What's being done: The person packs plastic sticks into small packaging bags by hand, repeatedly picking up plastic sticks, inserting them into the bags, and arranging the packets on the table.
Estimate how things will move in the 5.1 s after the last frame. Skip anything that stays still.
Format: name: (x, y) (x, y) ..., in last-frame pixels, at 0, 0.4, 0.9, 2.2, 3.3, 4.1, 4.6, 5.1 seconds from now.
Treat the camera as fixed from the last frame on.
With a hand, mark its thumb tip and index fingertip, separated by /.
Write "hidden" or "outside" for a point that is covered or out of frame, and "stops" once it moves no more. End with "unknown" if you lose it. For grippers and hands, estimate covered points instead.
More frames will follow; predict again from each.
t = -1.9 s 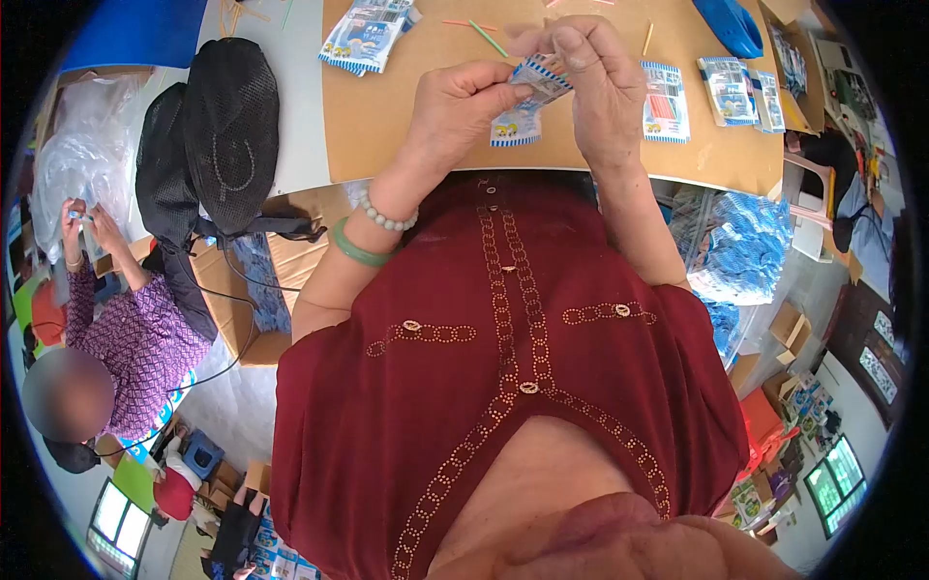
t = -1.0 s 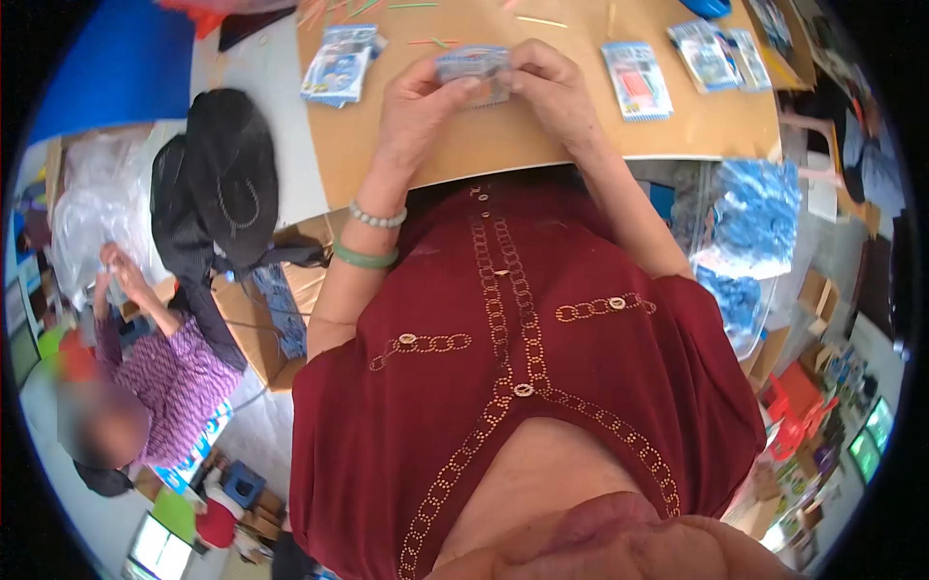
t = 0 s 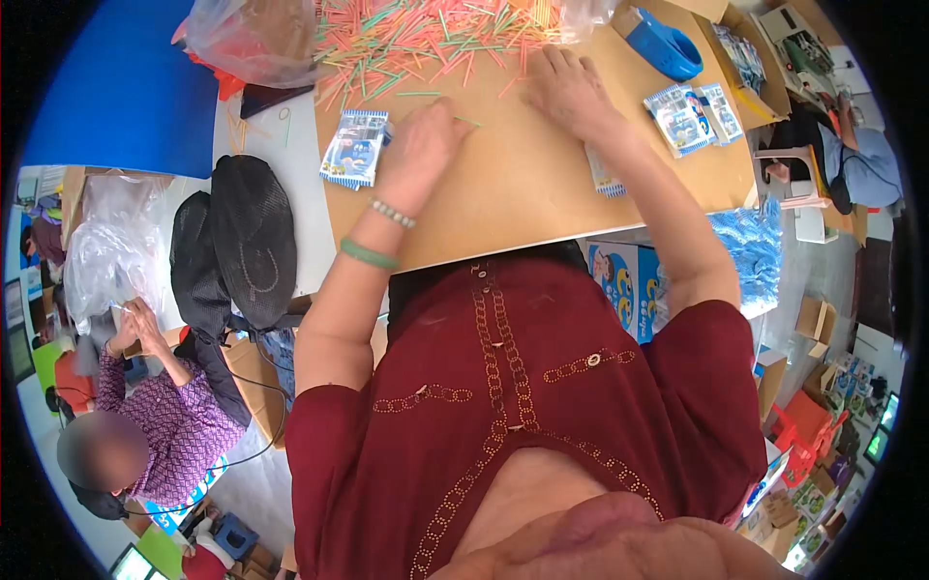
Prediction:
blue and white packaging bag: (354, 146) (354, 146) (354, 146) (354, 146) (354, 146) (354, 146) (354, 141) (374, 137)
bunch of colored plastic sticks: hidden hidden outside hidden (474, 84) (471, 92) hidden hidden
left hand: (459, 124)/(444, 123) (479, 50)/(469, 49) (441, 97)/(437, 90) (471, 103)/(464, 83) (464, 104)/(459, 96) (433, 96)/(433, 82) (344, 128)/(325, 135) (362, 123)/(367, 132)
right hand: (535, 89)/(540, 56) (514, 35)/(515, 20) (494, 13)/(494, 11) (457, 93)/(457, 84) (456, 83)/(457, 83) (452, 93)/(451, 85) (459, 95)/(462, 96) (467, 82)/(463, 80)

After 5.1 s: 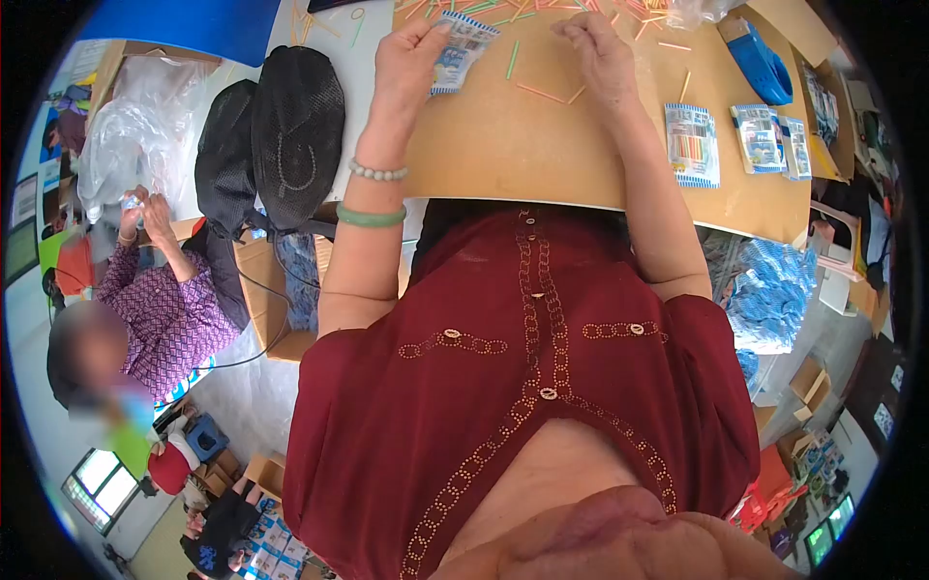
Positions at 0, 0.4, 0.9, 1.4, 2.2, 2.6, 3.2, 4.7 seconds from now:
blue and white packaging bag: (457, 52) (528, 60) (551, 91) (573, 106) (586, 119) (582, 118) (583, 115) (559, 100)
bunch of colored plastic sticks: hidden hidden (646, 55) (632, 64) (639, 77) (631, 84) (617, 80) (574, 95)
left hand: (449, 34)/(451, 45) (531, 48)/(524, 65) (550, 74)/(546, 82) (576, 86)/(576, 92) (582, 105)/(590, 102) (578, 100)/(586, 98) (580, 94)/(588, 90) (571, 95)/(576, 68)
right hand: (574, 25)/(568, 22) (555, 45)/(543, 49) (676, 19)/(664, 28) (667, 41)/(641, 36) (681, 44)/(662, 43) (659, 54)/(660, 59) (646, 66)/(624, 58) (590, 107)/(579, 87)

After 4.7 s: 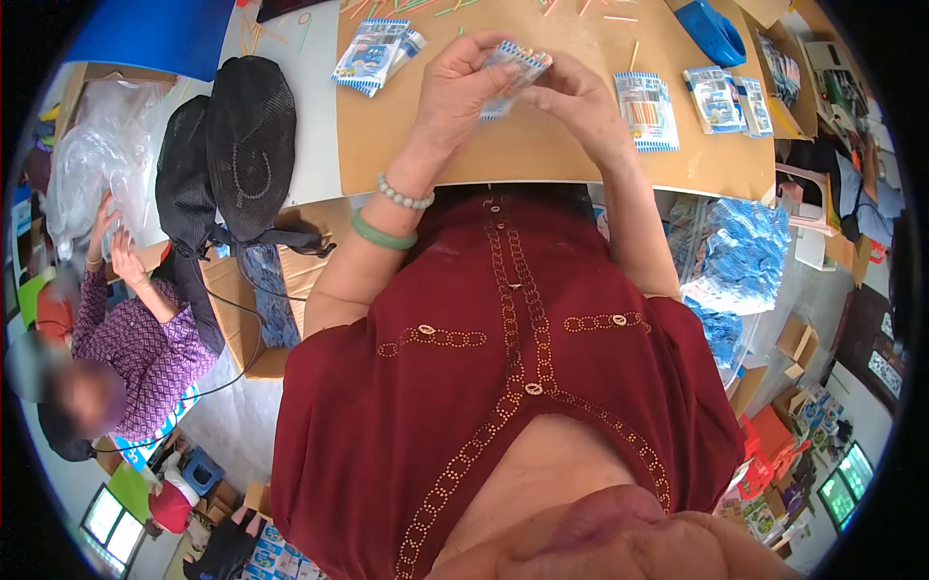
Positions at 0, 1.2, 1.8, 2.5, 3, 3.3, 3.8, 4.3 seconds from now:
blue and white packaging bag: (507, 78) (623, 112) (630, 117) stops
bunch of colored plastic sticks: (520, 70) (626, 116) hidden hidden hidden hidden hidden hidden
left hand: (516, 68)/(519, 42) (582, 94)/(581, 102) (501, 51)/(476, 38) (595, 83)/(730, 116) (441, 578)/outside (477, 496)/(462, 556) (266, 572)/outside (95, 394)/(79, 410)
right hand: (537, 81)/(524, 62) (622, 126)/(632, 112) outside outside outside outside outside outside

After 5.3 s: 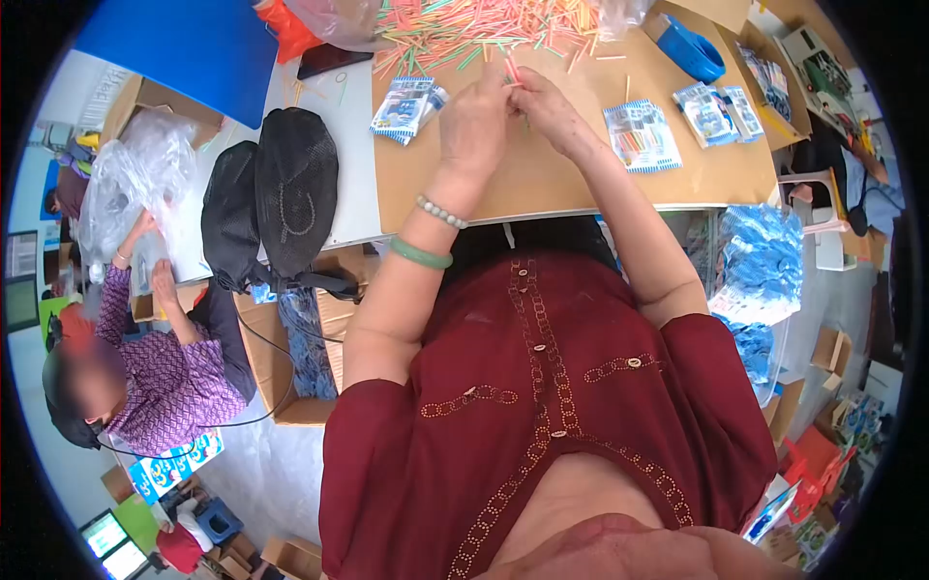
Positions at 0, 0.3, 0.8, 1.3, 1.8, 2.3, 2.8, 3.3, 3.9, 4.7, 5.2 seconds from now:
blue and white packaging bag: (402, 106) (402, 106) (402, 106) (402, 106) (402, 106) (402, 106) (406, 100) (413, 95) (518, 156) (557, 169) (527, 156)
bunch of colored plastic sticks: (512, 75) (524, 98) (521, 108) (548, 112) (576, 117) (554, 114) (555, 136) hidden hidden (589, 131) (575, 146)
green plastic stick: hidden hidden (518, 171) (518, 171) (529, 162) (554, 127) hidden hidden hidden hidden hidden
left hand: (508, 87)/(500, 78) (514, 109)/(511, 110) (497, 108)/(495, 97) (521, 114)/(522, 101) (512, 168)/(506, 155) (548, 139)/(542, 134) (411, 98)/(397, 94) (410, 86)/(413, 92) (518, 141)/(514, 147) (550, 160)/(550, 163) (516, 151)/(515, 147)
right hand: (511, 89)/(500, 90) (518, 108)/(512, 112) (514, 116)/(511, 118) (504, 130)/(500, 123) (565, 100)/(562, 106) (549, 110)/(546, 109) (545, 137)/(542, 127) (538, 152)/(536, 146) (523, 131)/(517, 125) (621, 100)/(606, 108) (568, 126)/(575, 132)

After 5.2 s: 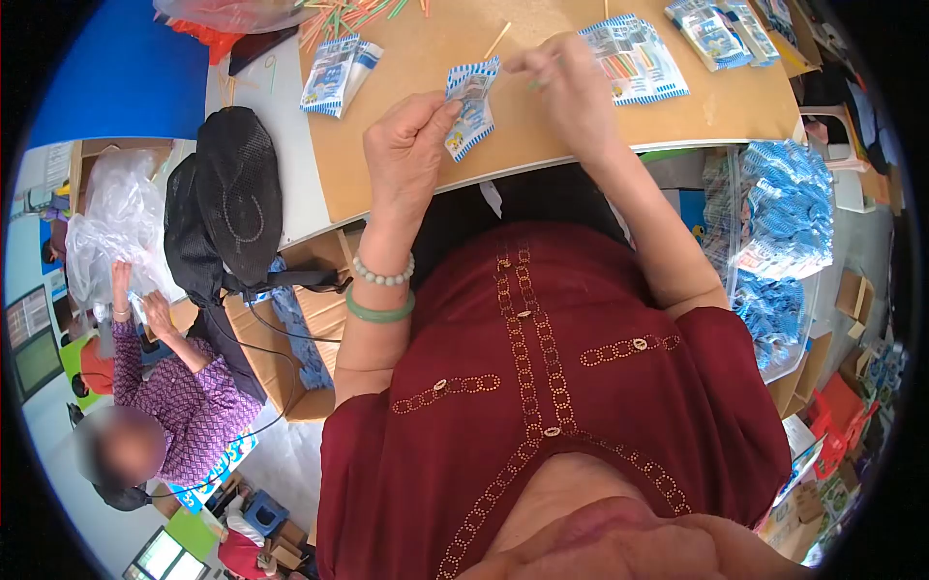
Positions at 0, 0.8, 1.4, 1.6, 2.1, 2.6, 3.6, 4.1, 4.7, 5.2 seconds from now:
blue and white packaging bag: (470, 109) (505, 138) (497, 141) (496, 137) (493, 140) (490, 142) (482, 135) (480, 102) (476, 92) (506, 106)
bunch of colored plastic sticks: (539, 83) (533, 79) (518, 93) (519, 96) (505, 112) (499, 119) (464, 128) (474, 109) (496, 101) (518, 118)
left hand: (457, 105)/(456, 99) (497, 123)/(501, 122) (485, 124)/(491, 116) (484, 124)/(490, 115) (475, 126)/(484, 115) (474, 127)/(486, 116) (475, 120)/(484, 104) (463, 95)/(472, 80) (480, 87)/(481, 74) (503, 84)/(502, 69)
right hand: (522, 58)/(535, 65) (571, 50)/(565, 50) (555, 60)/(547, 65) (568, 64)/(555, 70) (561, 98)/(554, 85) (561, 114)/(555, 92) (490, 75)/(479, 70) (493, 99)/(485, 86) (503, 100)/(497, 94) (506, 106)/(493, 93)

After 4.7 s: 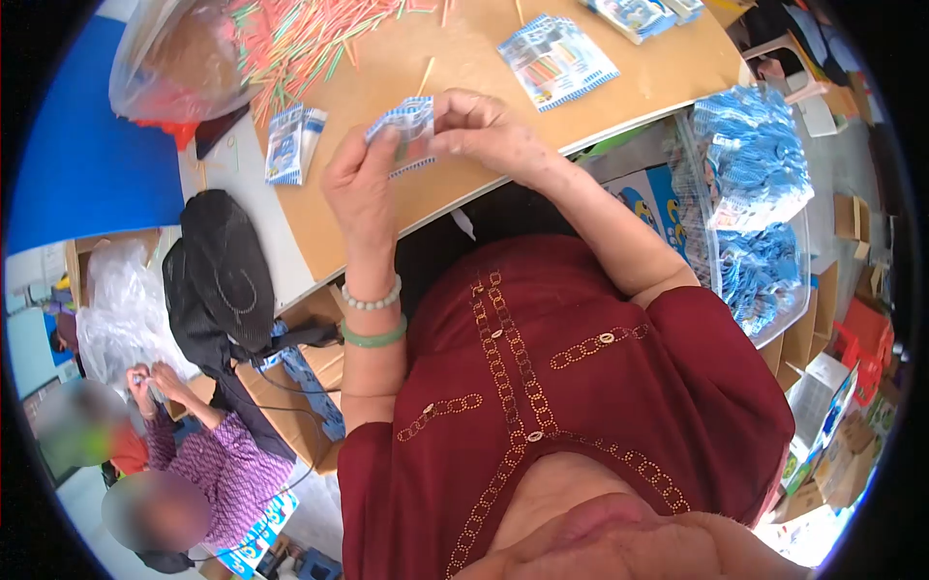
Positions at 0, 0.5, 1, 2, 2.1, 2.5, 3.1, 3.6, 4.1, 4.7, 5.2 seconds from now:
blue and white packaging bag: (406, 136) (437, 142) (541, 41) hidden hidden hidden (556, 46) stops
blue and white packaging bag: (287, 144) (287, 144) (287, 144) (282, 143) (279, 143) (268, 130) (236, 140) (242, 130) (367, 78) (418, 138) (322, 123)
bunch of colored plastic sticks: (412, 145) (436, 155) (541, 47) hidden hidden hidden hidden hidden (551, 52) stops
bunch of colored plastic sticks: hidden hidden hidden hidden hidden hidden (303, 8) (335, 14) (358, 48) (391, 102) (368, 97)
left hand: (407, 132)/(406, 119) (426, 123)/(422, 110) (347, 129)/(347, 120) (269, 137)/(261, 150) (262, 136)/(258, 153) (243, 131)/(246, 143) (228, 142)/(226, 131) (245, 130)/(241, 114) (355, 72)/(358, 53) (385, 137)/(393, 120) (330, 136)/(323, 126)
right hand: (432, 138)/(424, 133) (437, 142)/(423, 132) (562, 50)/(560, 35) (341, 25)/(343, 15) (342, 18)/(342, 8) (360, 5)/outside (308, 33)/(310, 31) (331, 22)/(334, 29) (351, 105)/(334, 93) (363, 110)/(356, 114) (353, 114)/(353, 111)

